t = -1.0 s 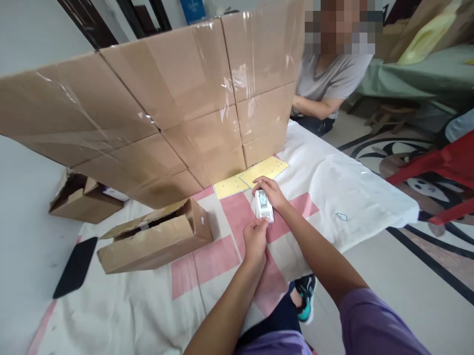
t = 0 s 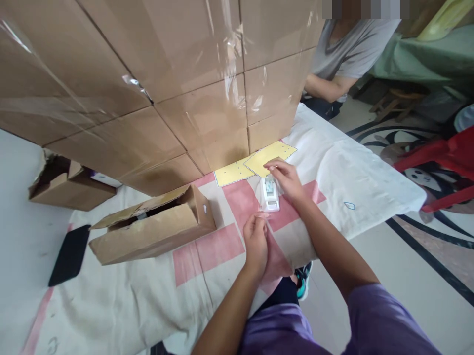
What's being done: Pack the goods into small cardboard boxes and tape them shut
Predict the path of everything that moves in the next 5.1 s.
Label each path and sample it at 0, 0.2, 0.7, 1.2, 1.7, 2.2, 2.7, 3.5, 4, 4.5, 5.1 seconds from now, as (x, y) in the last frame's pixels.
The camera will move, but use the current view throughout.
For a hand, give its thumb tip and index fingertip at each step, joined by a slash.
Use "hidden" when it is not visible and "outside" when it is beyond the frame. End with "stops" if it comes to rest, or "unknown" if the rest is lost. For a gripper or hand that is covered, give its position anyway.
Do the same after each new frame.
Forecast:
small brown cardboard box: (153, 225) (153, 225) (153, 225) (153, 225) (161, 224) (168, 220) (169, 221) (167, 217) (170, 215) stops
strip of clear tape: (264, 213) (254, 216) (201, 245) (170, 247) (140, 217) (146, 213) (154, 212) stops
left hand: (263, 212)/(267, 218) (245, 216)/(255, 221) (191, 247)/(204, 247) (153, 247)/(166, 240) (133, 221)/(137, 210) (132, 213)/(141, 217) (145, 213)/(148, 219) (135, 201)/(122, 196) (128, 201)/(125, 195) stops
right hand: (270, 167)/(266, 170) (268, 201)/(262, 198) (197, 248)/(197, 255) (172, 251)/(171, 261) (143, 221)/(150, 227) (156, 215)/(163, 220) (168, 207)/(170, 212) (158, 202)/(165, 208) (166, 204)/(179, 208) (170, 196)/(179, 200) (166, 198)/(179, 204)

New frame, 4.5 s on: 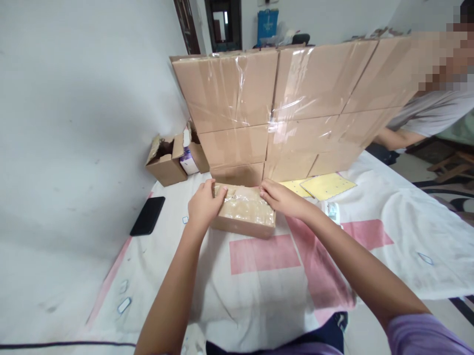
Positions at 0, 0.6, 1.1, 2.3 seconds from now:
right hand: (261, 191)/(265, 198) (261, 192)/(266, 200) (259, 200)/(268, 203) (275, 250)/(274, 197)

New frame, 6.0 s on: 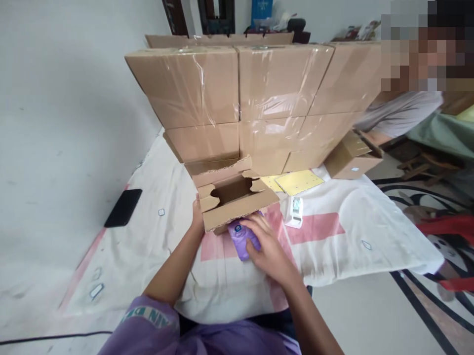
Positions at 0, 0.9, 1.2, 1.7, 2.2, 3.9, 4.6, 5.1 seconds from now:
small brown cardboard box: hidden (228, 216) (228, 219) (226, 220) (230, 218) (231, 232) (230, 225) (230, 225)
purple and white tissue pack: (244, 239) (234, 207) (231, 197) (226, 204) (238, 209) (232, 225) hidden hidden

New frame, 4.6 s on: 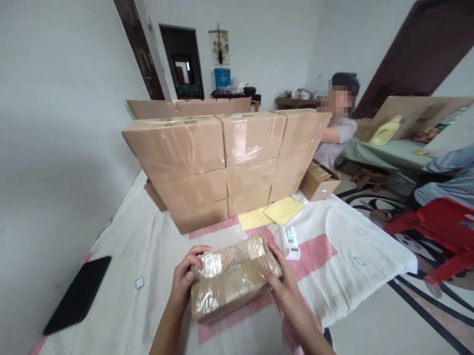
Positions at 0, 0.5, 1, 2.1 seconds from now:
left hand: (194, 269)/(200, 270) (203, 267)/(204, 273) (221, 302)/(226, 281) (314, 297)/(315, 278)
right hand: (267, 269)/(269, 245) (268, 272)/(270, 248) (300, 234)/(300, 228) (296, 239)/(292, 226)

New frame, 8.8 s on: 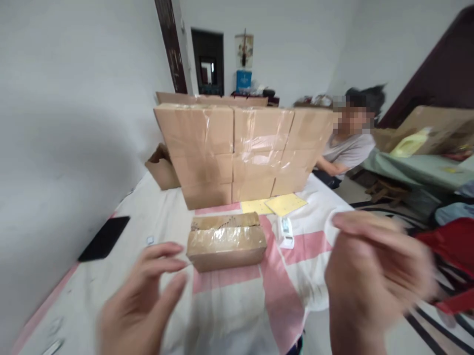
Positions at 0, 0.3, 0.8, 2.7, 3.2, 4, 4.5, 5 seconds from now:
small brown cardboard box: (226, 242) (226, 242) (226, 242) (226, 242) (226, 242) (225, 236) (225, 238) (215, 243)
small blue-edged white label: (150, 240) (150, 240) (150, 240) (150, 243) (189, 243) (264, 244) (253, 247) hidden
strip of clear tape: hidden (232, 262) (206, 249) hidden hidden hidden hidden hidden

